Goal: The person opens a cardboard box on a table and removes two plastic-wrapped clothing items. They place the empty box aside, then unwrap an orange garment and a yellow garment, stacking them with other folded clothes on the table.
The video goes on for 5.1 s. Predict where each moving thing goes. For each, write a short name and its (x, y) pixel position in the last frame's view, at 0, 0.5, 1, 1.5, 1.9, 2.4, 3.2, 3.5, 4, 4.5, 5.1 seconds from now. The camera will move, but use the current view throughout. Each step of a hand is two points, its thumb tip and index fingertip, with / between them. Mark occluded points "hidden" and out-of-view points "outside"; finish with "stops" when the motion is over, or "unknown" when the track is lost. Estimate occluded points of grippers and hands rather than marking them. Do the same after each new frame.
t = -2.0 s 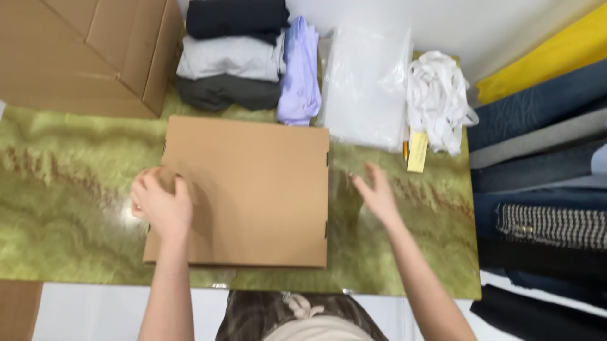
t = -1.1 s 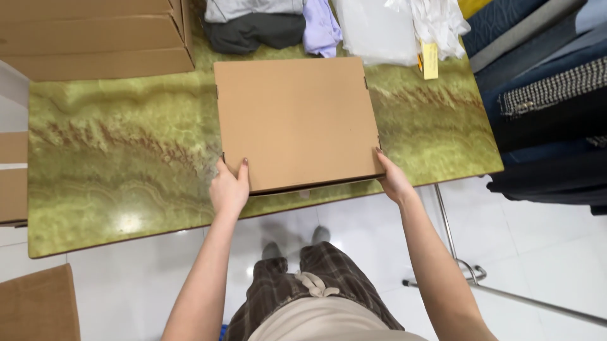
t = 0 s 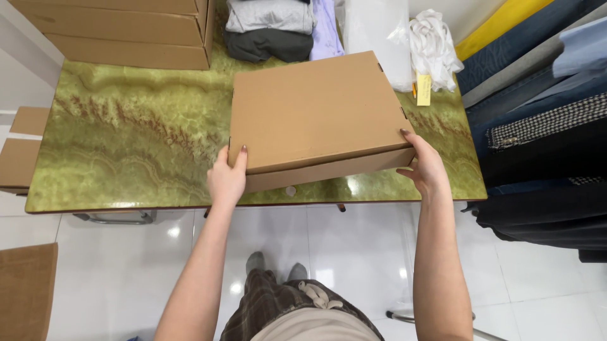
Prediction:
brown cardboard mailer box: (318, 118) (367, 88) (285, 49) (256, 88) (266, 124) (270, 128) (256, 135) (253, 142) (252, 126) (260, 98) (273, 80)
left hand: (244, 145)/(228, 147) (295, 148)/(281, 149) (227, 100)/(222, 89) (222, 94)/(198, 86) (223, 123)/(199, 125) (220, 147)/(198, 149) (188, 173)/(180, 182) (186, 179)/(176, 194) (135, 105)/(133, 112) (193, 116)/(176, 99) (183, 178)/(182, 139)
right hand: (404, 130)/(406, 134) (447, 71)/(468, 63) (297, 120)/(312, 52) (248, 199)/(246, 107) (350, 119)/(362, 118) (337, 130)/(347, 130) (308, 162)/(328, 162) (305, 178)/(331, 170) (356, 132)/(353, 118) (354, 22)/outside (356, 34)/(353, 44)

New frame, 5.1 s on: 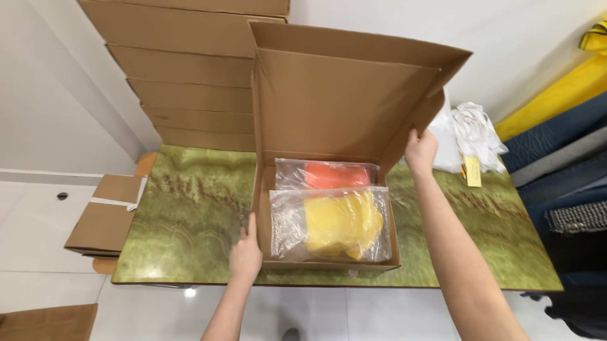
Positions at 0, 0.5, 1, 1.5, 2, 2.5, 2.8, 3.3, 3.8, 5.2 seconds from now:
brown cardboard mailer box: (332, 161) (280, 170) (254, 172) (256, 173) (249, 166) stops
yellow garment in clear zip bag: (332, 224) (332, 224) (332, 224) (332, 224) (332, 224) (247, 239) (242, 239) (239, 236) (244, 217) (409, 189)
left hand: (249, 250)/(252, 213) (179, 272)/(188, 230) (160, 263)/(165, 232) (173, 256)/(165, 236) (198, 240)/(194, 225) (215, 235)/(199, 233) (212, 236)/(196, 235) (200, 235)/(190, 218) (208, 212)/(198, 186) (391, 189)/(384, 172)
right hand: (415, 129)/(411, 136) (366, 131)/(373, 150) (322, 132)/(338, 112) (331, 166)/(361, 144) (288, 237)/(301, 210) (280, 230)/(310, 224) (265, 225)/(301, 227) (271, 228)/(289, 228) (297, 214)/(307, 209) (426, 183)/(440, 173)

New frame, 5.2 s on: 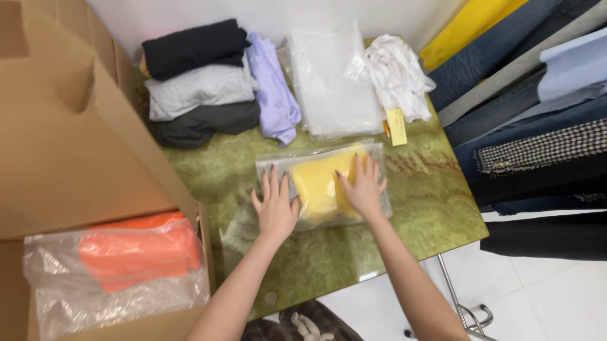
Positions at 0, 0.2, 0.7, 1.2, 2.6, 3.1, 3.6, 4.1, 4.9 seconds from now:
orange garment in clear zip bag: (123, 267) (123, 267) (123, 267) (132, 264) (291, 290) (357, 225) (352, 224) (351, 207) (364, 203)
left hand: (297, 199)/(285, 176) (280, 203)/(274, 183) (50, 293)/(15, 289) (82, 268)/(74, 266) (226, 315)/(227, 285) (324, 236)/(287, 211) (347, 242)/(341, 210) (345, 223)/(336, 192) (85, 299)/(84, 285)
right hand: (339, 175)/(356, 155) (318, 177)/(334, 159) (132, 326)/(139, 280) (146, 258)/(194, 232) (328, 289)/(352, 259) (385, 210)/(420, 186) (368, 207)/(388, 191) (362, 186)/(379, 170) (151, 237)/(172, 179)

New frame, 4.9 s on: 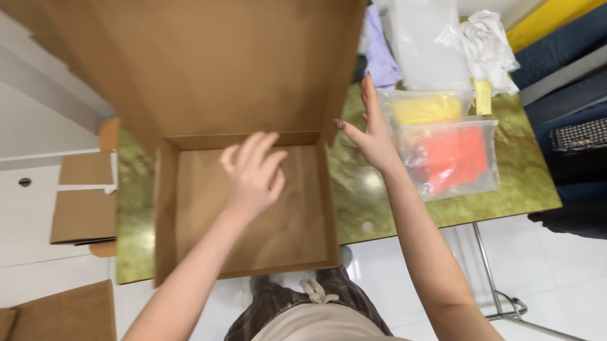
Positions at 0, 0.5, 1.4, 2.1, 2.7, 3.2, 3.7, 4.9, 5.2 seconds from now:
brown cardboard mailer box: (242, 142) (242, 140) (254, 133) (254, 167) (253, 168) (253, 169) (248, 174) (252, 181) (253, 172)
left hand: (278, 168)/(284, 155) (128, 72)/(73, 52) (118, 104)/(118, 91) (131, 276)/(146, 237) (208, 237)/(193, 210) (187, 237)/(167, 214) (128, 247)/(119, 218) outside (28, 219)/(78, 187)
right hand: (338, 124)/(369, 76) (326, 58)/(334, 80) (335, 91)/(334, 87) (358, 230)/(341, 196) (289, 228)/(296, 198) (309, 216)/(331, 187) (342, 208)/(347, 180) (410, 150)/(393, 113) (385, 155)/(360, 140)

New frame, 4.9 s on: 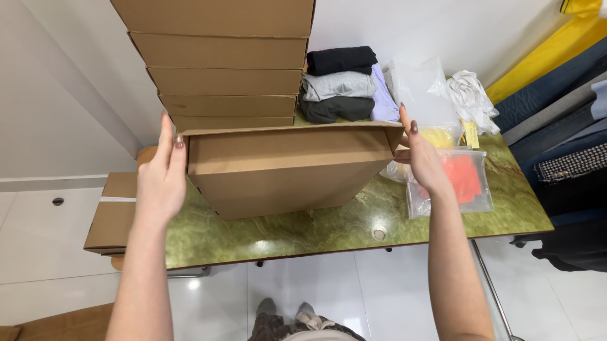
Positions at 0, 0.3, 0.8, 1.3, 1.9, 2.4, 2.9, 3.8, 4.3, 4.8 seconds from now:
brown cardboard mailer box: (289, 170) (288, 166) (284, 164) (291, 171) (295, 195) (288, 188) (296, 183) (455, 97) outside outside
left hand: (177, 143)/(167, 119) (177, 145)/(193, 141) (273, 132)/(266, 118) (229, 150)/(209, 143) (240, 215)/(217, 195) (242, 224)/(217, 204) (243, 209)/(228, 183) (356, 119)/(344, 68) outside outside
right hand: (411, 120)/(398, 107) (395, 127)/(377, 126) (296, 138)/(294, 122) (352, 146)/(370, 122) (361, 217)/(402, 171) (344, 216)/(363, 194) (363, 214)/(372, 179) (560, 148)/(578, 119) unknown

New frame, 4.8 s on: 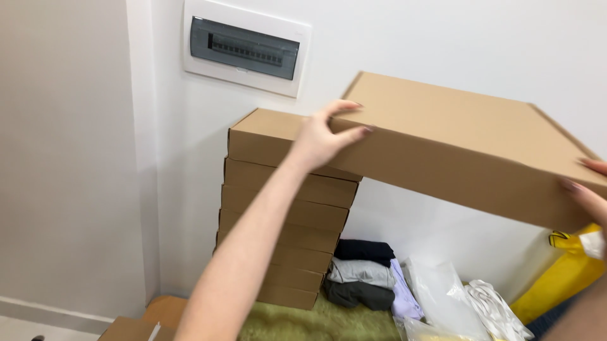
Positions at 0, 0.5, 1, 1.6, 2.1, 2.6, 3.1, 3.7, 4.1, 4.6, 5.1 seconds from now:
brown cardboard mailer box: (465, 147) (333, 127) (313, 120) (305, 127) hidden hidden hidden hidden hidden hidden hidden
orange garment in clear zip bag: outside outside outside outside outside outside outside outside outside outside (250, 340)
left hand: (370, 129)/(360, 104) (279, 106)/(260, 85) (291, 152)/(280, 122) (292, 182)/(278, 156) outside outside outside outside outside outside outside
right hand: (568, 185)/(586, 159) (393, 139)/(419, 125) (350, 154)/(373, 129) (351, 187)/(369, 167) outside outside outside outside outside (262, 308)/(264, 306) outside/(294, 335)

